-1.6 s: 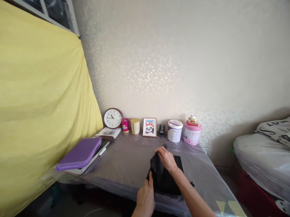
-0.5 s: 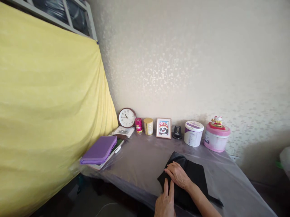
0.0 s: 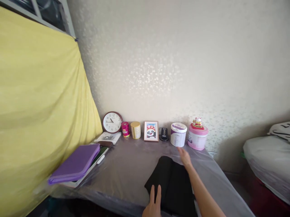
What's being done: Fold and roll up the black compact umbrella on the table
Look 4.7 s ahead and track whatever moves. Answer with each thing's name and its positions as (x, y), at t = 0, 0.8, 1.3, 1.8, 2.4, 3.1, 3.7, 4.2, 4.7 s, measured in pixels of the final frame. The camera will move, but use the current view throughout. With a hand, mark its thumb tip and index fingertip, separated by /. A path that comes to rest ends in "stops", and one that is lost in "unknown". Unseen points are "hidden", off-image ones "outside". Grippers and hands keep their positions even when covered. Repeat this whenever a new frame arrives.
left hand: (152, 215)/(159, 185) outside/(156, 182) outside/(156, 188) (157, 214)/(161, 189) (157, 211)/(157, 184) (157, 210)/(157, 184) stops

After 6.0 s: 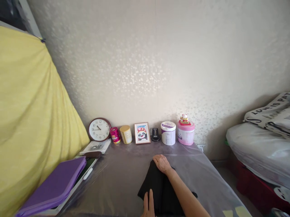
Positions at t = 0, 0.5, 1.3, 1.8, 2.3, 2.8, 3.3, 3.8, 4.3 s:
black compact umbrella: (161, 188) (161, 186) (158, 183) (158, 185) (156, 185) (156, 185) (155, 184) (154, 181) (153, 182)
left hand: outside/(151, 191) (151, 214)/(147, 186) (151, 206)/(144, 187) (153, 214)/(144, 189) (150, 216)/(145, 193) outside/(157, 195) outside/(156, 187) (149, 211)/(153, 187) (147, 215)/(152, 188)
right hand: (154, 159)/(153, 161) (180, 175)/(177, 176) (177, 176)/(177, 185) (167, 172)/(165, 171) (146, 169)/(147, 164) (146, 172)/(149, 164) (145, 172)/(146, 165) (151, 175)/(147, 170) (150, 165)/(146, 165)

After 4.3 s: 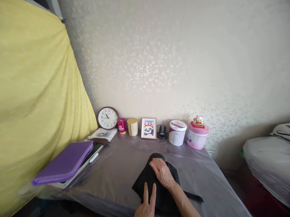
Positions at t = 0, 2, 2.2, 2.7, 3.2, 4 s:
black compact umbrella: (156, 180) (171, 191) (172, 194) (172, 195) (170, 194) (165, 191)
left hand: (147, 212)/(155, 186) outside/(151, 188) outside/(153, 189) outside/(152, 190) outside/(152, 190) outside/(154, 201)
right hand: (154, 163)/(151, 161) (189, 194)/(183, 190) (191, 185)/(188, 189) (187, 182)/(186, 186) (169, 169)/(168, 170) (150, 170)/(150, 168)

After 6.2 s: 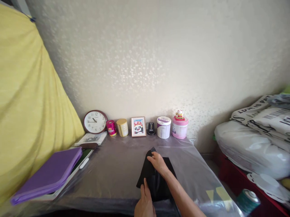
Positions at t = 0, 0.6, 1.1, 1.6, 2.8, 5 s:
left hand: (147, 210)/(146, 182) (146, 206)/(146, 186) (144, 206)/(151, 183) (144, 204)/(147, 179) (146, 204)/(147, 186) (146, 208)/(146, 178)
right hand: (148, 158)/(148, 157) (143, 165)/(142, 163) (142, 175)/(140, 180) (156, 149)/(155, 149) (145, 163)/(145, 159) unknown

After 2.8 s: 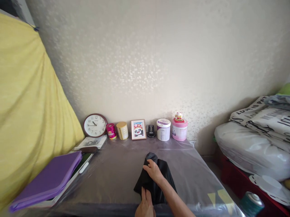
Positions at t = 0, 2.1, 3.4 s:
left hand: (147, 209)/(148, 190) (147, 212)/(147, 181) (147, 207)/(146, 187)

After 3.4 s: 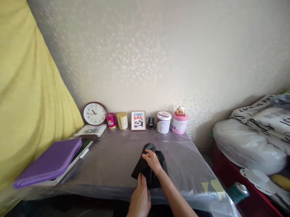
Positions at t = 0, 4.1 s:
black compact umbrella: (150, 167) (158, 167)
right hand: (143, 154)/(144, 151) (149, 153)/(149, 152)

